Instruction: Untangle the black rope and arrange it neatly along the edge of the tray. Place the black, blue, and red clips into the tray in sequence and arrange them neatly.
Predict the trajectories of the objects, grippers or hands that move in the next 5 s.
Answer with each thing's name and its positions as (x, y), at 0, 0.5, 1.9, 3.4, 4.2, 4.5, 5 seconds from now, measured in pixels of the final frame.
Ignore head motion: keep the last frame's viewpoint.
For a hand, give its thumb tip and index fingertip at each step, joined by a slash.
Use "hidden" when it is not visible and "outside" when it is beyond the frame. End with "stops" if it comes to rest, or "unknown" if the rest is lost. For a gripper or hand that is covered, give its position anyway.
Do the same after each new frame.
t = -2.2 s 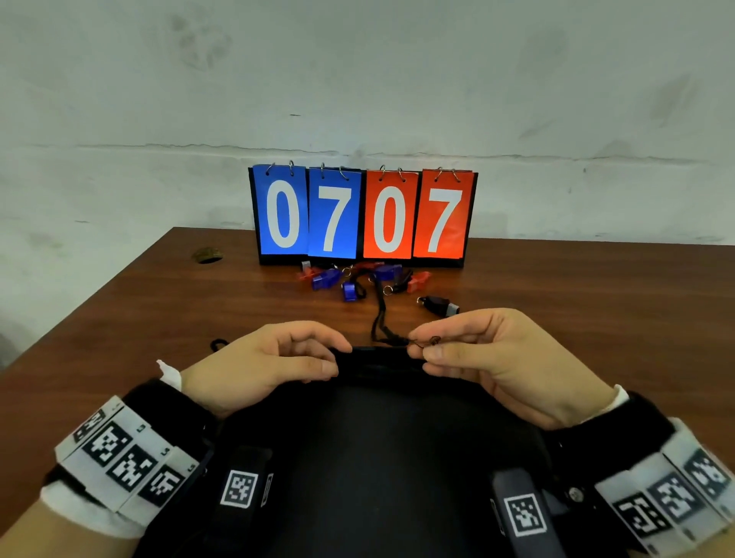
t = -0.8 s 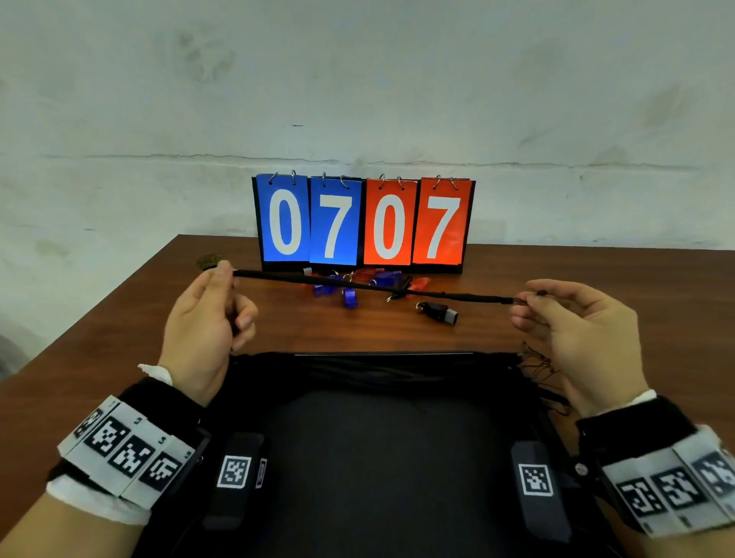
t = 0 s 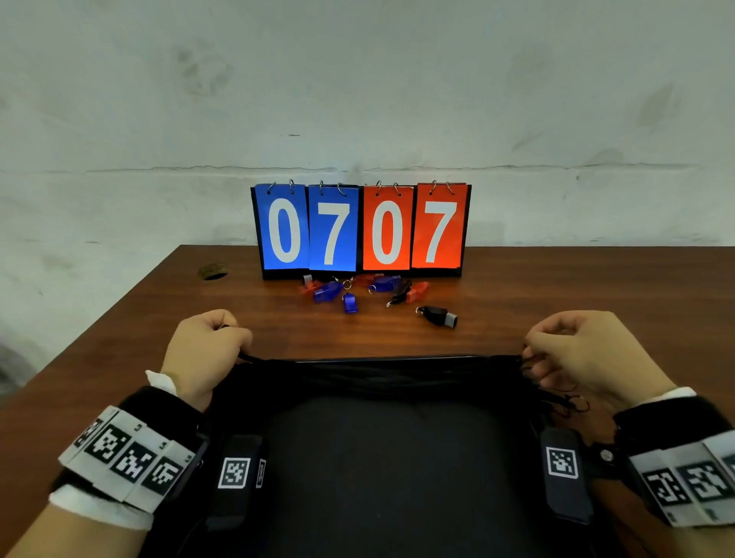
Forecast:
black rope lanyard: (385, 364) (373, 378) stops
black whistle with grey tip: (439, 316) (439, 316) (424, 314) (225, 542) outside outside outside
left hand: (245, 347)/(233, 341) (238, 291)/(235, 279) (305, 325)/(316, 338) outside/(233, 489) outside/(201, 535) outside/(194, 545) outside/(194, 540)
right hand: (533, 341)/(530, 350) (539, 328)/(535, 328) (433, 311)/(408, 303) (240, 500)/(243, 489) outside/(215, 523) outside/(220, 534) (241, 512)/(244, 513)

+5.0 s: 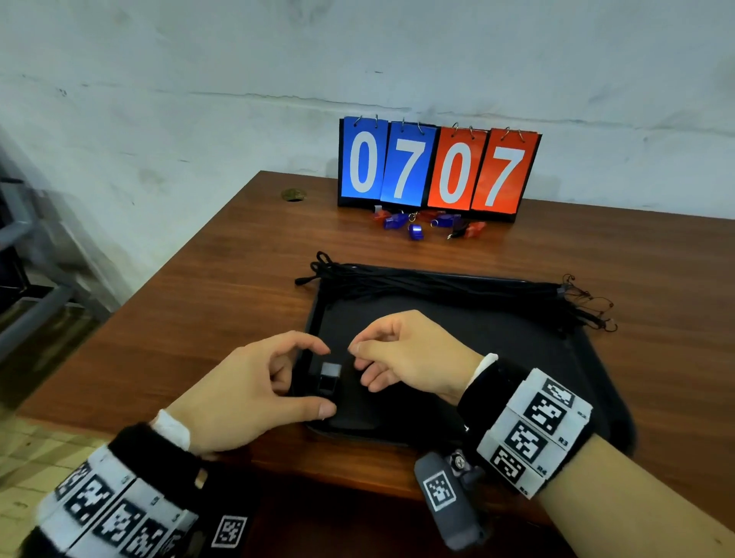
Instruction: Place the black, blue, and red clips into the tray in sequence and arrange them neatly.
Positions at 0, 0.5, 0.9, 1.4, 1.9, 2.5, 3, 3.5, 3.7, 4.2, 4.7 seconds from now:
black whistle with grey tip: (327, 379) (327, 379) hidden hidden hidden hidden (316, 392) (325, 395) (326, 387) stops
blue whistle: (416, 231) (416, 231) (412, 234) (408, 238) (403, 243) (397, 315) (376, 391) (367, 402) (378, 394) (456, 401) (453, 403)
left hand: (334, 405)/(332, 350) (384, 197)/(386, 206) (397, 238)/(403, 244) (383, 239)/(391, 248) (398, 237)/(398, 219) (389, 287)/(396, 280) (348, 419)/(338, 384) (311, 386)/(350, 376) (337, 389)/(354, 361) (334, 408)/(355, 366) (341, 285)/(353, 277)
right hand: (352, 348)/(350, 353) (426, 231)/(419, 242) (413, 227)/(407, 225) (414, 228)/(403, 229) (417, 241)/(409, 224) (417, 298)/(405, 303) (387, 376)/(378, 376) (349, 377)/(368, 374) (357, 394)/(371, 378) (443, 401)/(446, 380) (437, 292)/(439, 306)

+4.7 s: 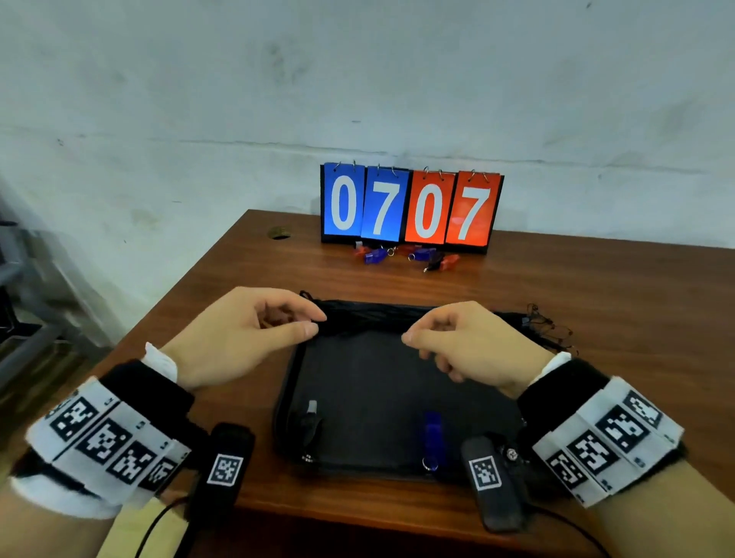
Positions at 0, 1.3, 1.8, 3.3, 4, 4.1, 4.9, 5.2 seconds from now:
red whistle: (449, 261) hidden hidden (538, 415) (524, 443) stops
left hand: (315, 329)/(326, 321) (435, 281)/(429, 296) (463, 246)/(450, 217) (540, 455)/(538, 411) (504, 418)/(509, 364) (487, 395)/(496, 351) (362, 291)/(370, 289) (337, 236)/(343, 241)
right hand: (404, 331)/(408, 343) (449, 266)/(451, 262) (449, 235)/(451, 237) (518, 413)/(514, 393) (523, 407)/(522, 394) (527, 391)/(524, 382) (487, 335)/(491, 341) (414, 264)/(422, 278)

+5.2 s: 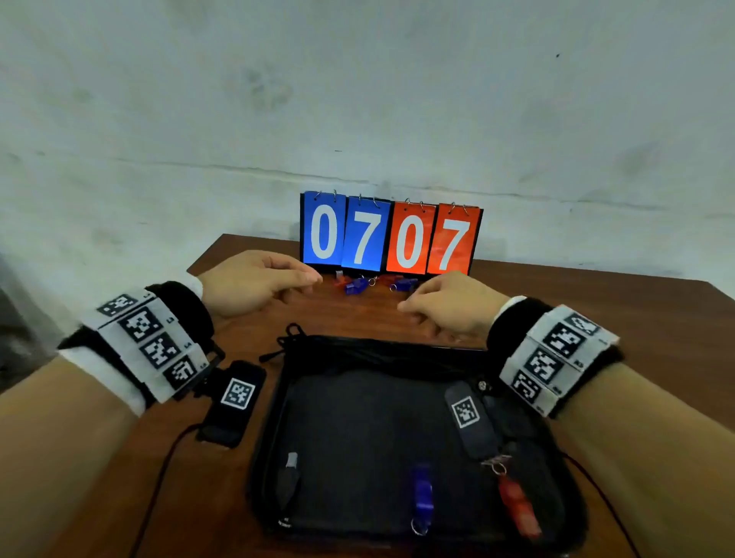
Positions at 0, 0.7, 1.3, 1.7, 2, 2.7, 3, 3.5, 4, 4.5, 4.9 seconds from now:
black whistle: (413, 294) (413, 294) (413, 294) (411, 298) (382, 295) (311, 311) (321, 382) (317, 460) (318, 464) (325, 467) (325, 479)
left hand: (318, 274)/(324, 279) (275, 300)/(285, 303) (282, 302)/(292, 306) (290, 307)/(300, 311) (302, 310)/(309, 307) (310, 335)/(316, 295) (320, 419)/(333, 380) (322, 500)/(327, 431) (316, 500)/(321, 433) (321, 510)/(326, 444) (318, 503)/(322, 427)
right hand: (398, 302)/(406, 316) (348, 287)/(355, 271) (414, 281)/(416, 283) (404, 294)/(412, 290) (382, 295)/(383, 290) (313, 338)/(303, 313) (318, 390)/(316, 386) (317, 471)/(322, 479) (314, 470)/(318, 438) (317, 474)/(318, 458) (319, 461)/(327, 438)

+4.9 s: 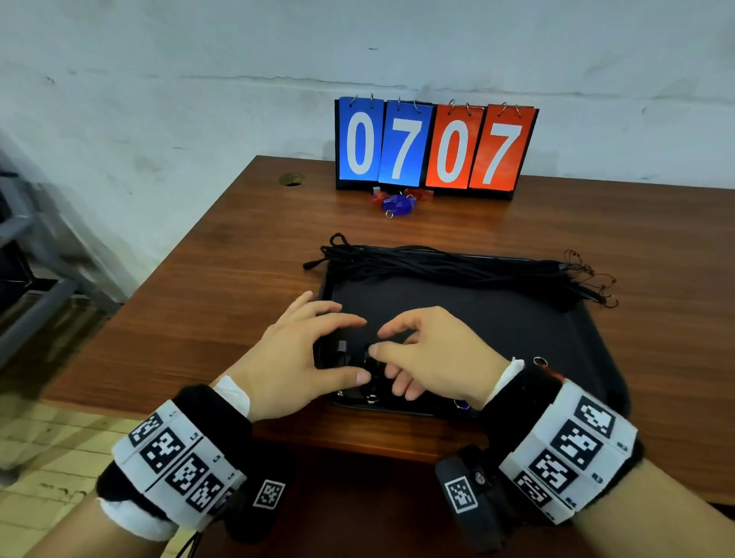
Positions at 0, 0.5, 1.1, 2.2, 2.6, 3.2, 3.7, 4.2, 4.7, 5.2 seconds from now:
blue whistle: (401, 207) (401, 207) (401, 207) (394, 205) (412, 194) (504, 334) (487, 385) (491, 374) stops
left hand: (370, 376)/(371, 318) (415, 211)/(422, 207) (388, 215)/(394, 219) (401, 237)/(401, 235) (399, 203)/(394, 178) (509, 357)/(503, 312) (491, 392)/(486, 355) (503, 385)/(491, 334) (442, 226)/(441, 213) (357, 211)/(364, 214)
right hand: (369, 346)/(374, 330) (416, 237)/(415, 246) (418, 196)/(414, 201) (397, 211)/(402, 195) (406, 190)/(411, 191) (499, 324)/(498, 327) (481, 360)/(478, 352) (489, 339)/(487, 331) (428, 222)/(429, 228) (374, 202)/(373, 192)

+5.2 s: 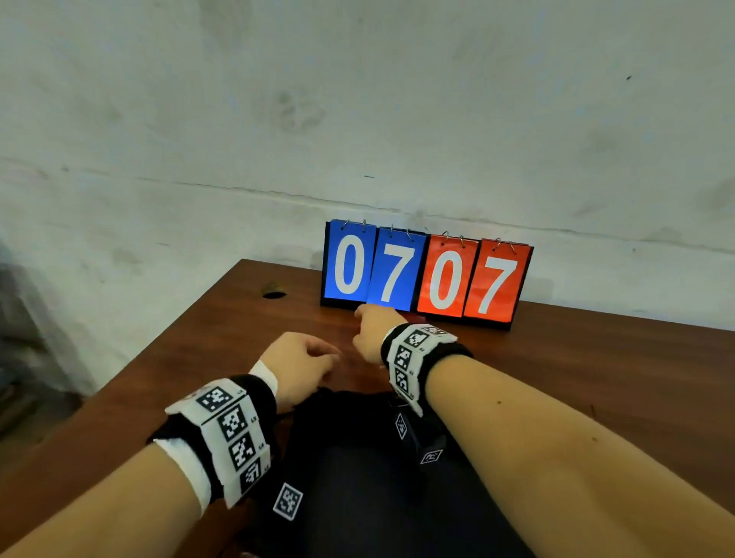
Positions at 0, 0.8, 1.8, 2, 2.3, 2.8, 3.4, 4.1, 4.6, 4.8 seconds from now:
red whistle: hidden hidden (533, 488) outside outside outside outside outside hidden hidden
left hand: (337, 351)/(346, 353) (348, 356)/(352, 358) (535, 510)/(526, 446) outside/(630, 518) outside outside outside/(573, 542) (377, 357)/(374, 359) (342, 353)/(347, 355) (340, 356)/(347, 357)
right hand: (359, 335)/(359, 320) (355, 341)/(358, 332) (522, 446)/(505, 457) (615, 529)/(602, 545) outside outside (598, 546)/outside (405, 367)/(408, 379) (386, 339)/(378, 325) (387, 340)/(380, 326)

